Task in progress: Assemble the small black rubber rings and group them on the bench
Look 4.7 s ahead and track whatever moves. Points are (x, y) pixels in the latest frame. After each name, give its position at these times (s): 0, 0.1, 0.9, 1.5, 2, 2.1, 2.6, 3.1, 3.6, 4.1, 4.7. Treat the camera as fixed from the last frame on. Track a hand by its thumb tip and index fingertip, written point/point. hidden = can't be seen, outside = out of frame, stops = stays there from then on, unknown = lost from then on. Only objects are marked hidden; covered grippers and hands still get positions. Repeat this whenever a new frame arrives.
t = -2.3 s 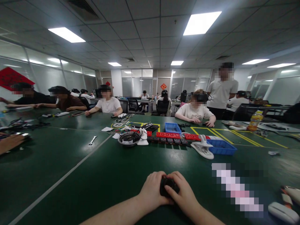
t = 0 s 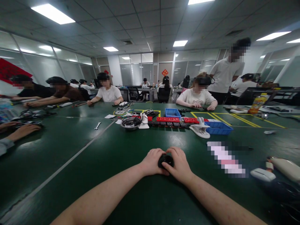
left hand: (169, 176)/(167, 156) (169, 176)/(167, 156) (169, 175)/(169, 159) (171, 174)/(166, 161) (168, 174)/(168, 162) (169, 176)/(168, 157) (171, 177)/(167, 160) (169, 175)/(168, 160) (171, 179)/(166, 158) (169, 174)/(166, 162) (173, 179)/(167, 157)
right hand: (164, 163)/(166, 154) (162, 163)/(166, 156) (167, 164)/(164, 159) (163, 162)/(167, 159) (169, 167)/(162, 167) (167, 164)/(162, 158) (162, 163)/(166, 159) (166, 165)/(161, 159) (163, 163)/(167, 158) (169, 164)/(163, 162) (162, 163)/(167, 157)

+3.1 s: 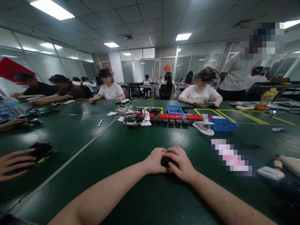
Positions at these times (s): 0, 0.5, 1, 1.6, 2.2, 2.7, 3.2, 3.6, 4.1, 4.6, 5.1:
left hand: (172, 172)/(171, 157) (174, 176)/(169, 156) (172, 171)/(169, 159) (176, 176)/(170, 154) (170, 168)/(170, 157) (172, 168)/(167, 156) (172, 168)/(170, 157) (172, 171)/(169, 153) (175, 170)/(169, 158) (170, 171)/(168, 165) (177, 175)/(171, 159)
right hand: (169, 162)/(164, 156) (165, 160)/(170, 155) (172, 161)/(166, 159) (165, 160)/(170, 154) (172, 159)/(163, 156) (166, 158)/(170, 152) (172, 161)/(165, 156) (170, 160)/(169, 150) (167, 158)/(171, 155) (172, 167)/(169, 170) (167, 160)/(171, 158)

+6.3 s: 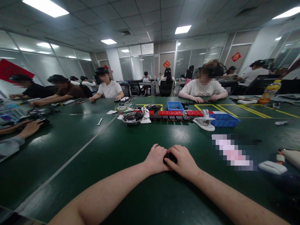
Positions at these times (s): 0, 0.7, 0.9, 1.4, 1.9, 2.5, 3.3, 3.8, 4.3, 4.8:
small round black object: (171, 158) (169, 161) (170, 161) (172, 160) (167, 162) (173, 160) (172, 162) (172, 160) (166, 164) (172, 161)
right hand: (167, 159)/(169, 156) (172, 161)/(167, 154) (173, 155)/(174, 147) (170, 160)/(170, 156) (174, 165)/(167, 164) (168, 161)/(171, 156) (171, 163)/(169, 154) (168, 162)/(170, 157) (174, 165)/(169, 170) (168, 163)/(171, 156)

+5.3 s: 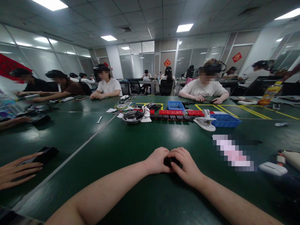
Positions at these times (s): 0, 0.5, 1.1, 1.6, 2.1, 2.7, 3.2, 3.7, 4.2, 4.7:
left hand: (174, 171)/(172, 161) (176, 175)/(174, 161) (176, 172)/(171, 160) (172, 173)/(173, 161) (179, 176)/(172, 157) (174, 172)/(171, 159) (176, 177)/(174, 158) (175, 170)/(171, 158) (173, 170)/(170, 161) (178, 176)/(172, 155)
right hand: (173, 162)/(169, 159) (175, 167)/(169, 165) (170, 161)/(172, 158) (175, 169)/(169, 173) (169, 162)/(173, 153) (172, 163)/(168, 158) (173, 165)/(170, 157) (169, 161)/(171, 155) (176, 167)/(170, 172) (170, 160)/(174, 154)

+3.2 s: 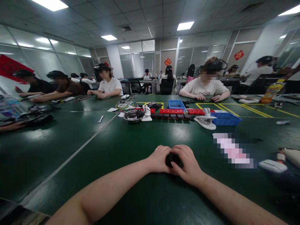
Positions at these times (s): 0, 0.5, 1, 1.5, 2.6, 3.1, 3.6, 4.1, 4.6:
small round black object: (173, 160) (173, 157) (166, 157) (174, 157) (172, 158) (173, 158) (169, 161) (173, 159) (173, 158)
left hand: (177, 174)/(174, 156) (176, 167)/(171, 156) (173, 167)/(171, 158) (178, 173)/(172, 153) (176, 172)/(173, 153) (177, 169)/(171, 157) (172, 170)/(170, 161) (179, 177)/(174, 155) (176, 169)/(171, 158)
right hand: (173, 162)/(170, 154) (170, 158)/(171, 153) (176, 164)/(170, 168) (170, 157)/(174, 152) (172, 161)/(170, 152) (170, 159)/(174, 155) (176, 165)/(171, 165) (170, 161)/(173, 154) (170, 159)/(173, 155)

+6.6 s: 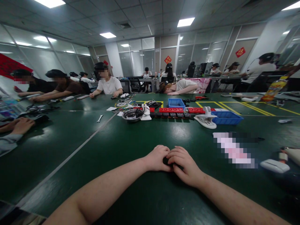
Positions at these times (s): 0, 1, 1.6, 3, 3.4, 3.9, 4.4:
small round black object: (167, 161) (174, 158) (173, 160) (166, 160) (173, 159) (172, 160) (172, 162)
left hand: (173, 171)/(170, 161) (176, 170)/(171, 158) (175, 174)/(175, 154) (172, 170)/(170, 163) (177, 175)/(172, 154) (174, 169)/(172, 158) (175, 171)/(175, 156)
right hand: (175, 165)/(169, 165) (170, 159)/(172, 156) (172, 163)/(168, 155) (176, 165)/(169, 170) (169, 161)/(171, 153) (172, 160)/(169, 155) (174, 164)/(167, 158)

